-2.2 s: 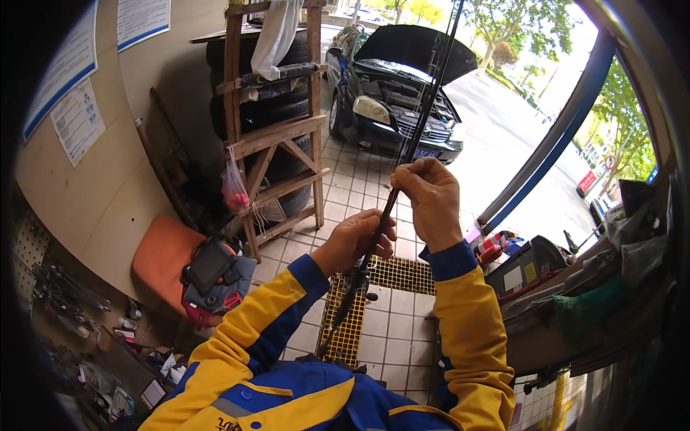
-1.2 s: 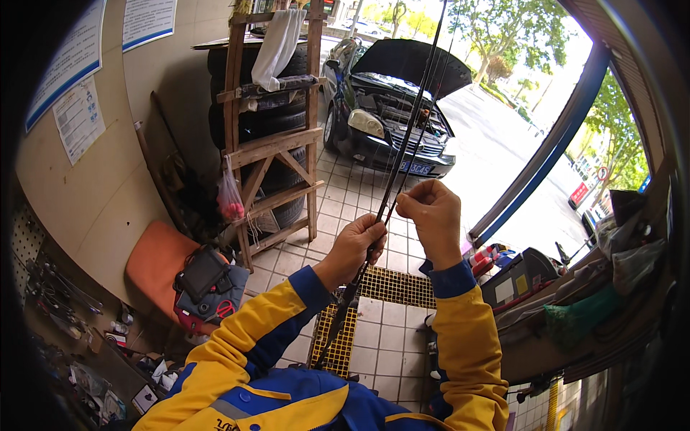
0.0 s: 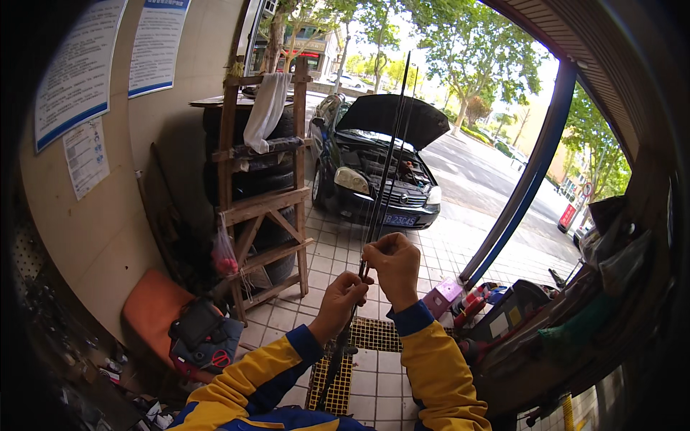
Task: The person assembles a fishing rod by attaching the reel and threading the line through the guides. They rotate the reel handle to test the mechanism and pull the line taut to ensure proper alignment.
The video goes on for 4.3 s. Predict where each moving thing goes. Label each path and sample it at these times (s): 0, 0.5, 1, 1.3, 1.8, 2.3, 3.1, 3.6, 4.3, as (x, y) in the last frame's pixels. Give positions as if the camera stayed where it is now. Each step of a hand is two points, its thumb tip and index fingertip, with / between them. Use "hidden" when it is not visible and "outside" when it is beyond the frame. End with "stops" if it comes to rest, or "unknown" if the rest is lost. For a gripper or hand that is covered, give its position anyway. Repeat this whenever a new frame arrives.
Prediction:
black fishing rod with spinning reel: (363, 264) (362, 264) (358, 264) (359, 272) (342, 272) (331, 272) (290, 263) stops
left hand: (364, 285)/(363, 285) (359, 282)/(359, 287) (359, 281)/(356, 284) (347, 277)/(351, 295) (332, 278)/(334, 294) (320, 275)/(329, 286) (290, 262)/(296, 279) (289, 270)/(295, 285) (290, 271)/(294, 288)
right hand: (368, 247)/(376, 247) (358, 253)/(365, 253) (353, 255)/(360, 254) (353, 253)/(361, 253) (360, 306)/(361, 303) (331, 341)/(334, 327) (325, 351)/(329, 338) (325, 347)/(327, 350) (323, 346)/(318, 352)

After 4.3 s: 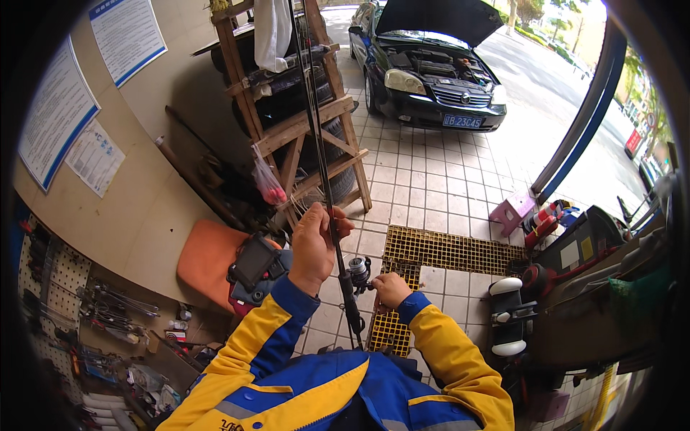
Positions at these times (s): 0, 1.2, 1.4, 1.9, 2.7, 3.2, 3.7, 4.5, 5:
black fishing rod with spinning reel: (326, 189) (344, 183) (358, 183) (350, 181) (348, 186) (352, 188) (367, 206) (372, 206) (383, 204)
left hand: (314, 205)/(321, 226) (336, 208)/(349, 226) (341, 210)/(355, 221) (344, 203)/(353, 205) (344, 223)/(357, 221) (350, 247)/(361, 244) (346, 267)/(358, 264) (348, 277)/(363, 268) (354, 272)/(353, 268)
right hand: (373, 283)/(369, 289) (349, 270)/(350, 260) (361, 254)/(356, 263) (356, 256)/(356, 268) (355, 262)/(352, 276) (357, 265)/(352, 277) (354, 270)/(350, 268) (357, 274)/(355, 278) (360, 271)/(360, 273)

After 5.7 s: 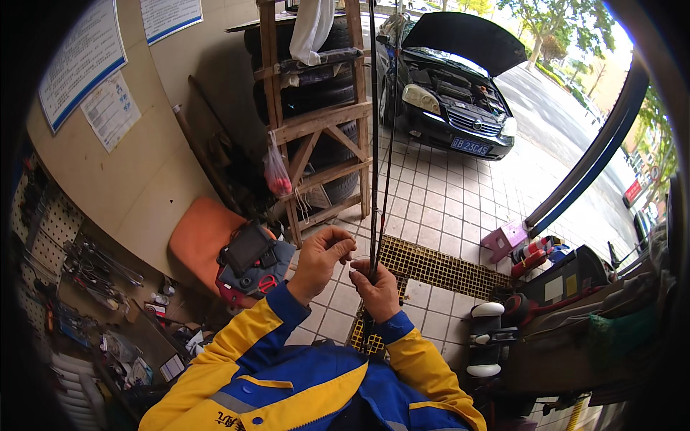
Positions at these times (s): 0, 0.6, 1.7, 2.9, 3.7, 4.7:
black fishing rod with spinning reel: (375, 205) (367, 193) (357, 187) (344, 186) (334, 184) (249, 198)
left hand: (350, 240)/(351, 241) (357, 210)/(357, 214) (347, 200)/(346, 204) (346, 208)/(342, 212) (339, 151)/(345, 161) (289, 184)/(295, 218)
right hand: (352, 274)/(353, 267) (347, 267)/(346, 266) (344, 265)/(346, 267) (344, 266)/(344, 267) (332, 267)/(337, 264) (333, 290)/(333, 300)

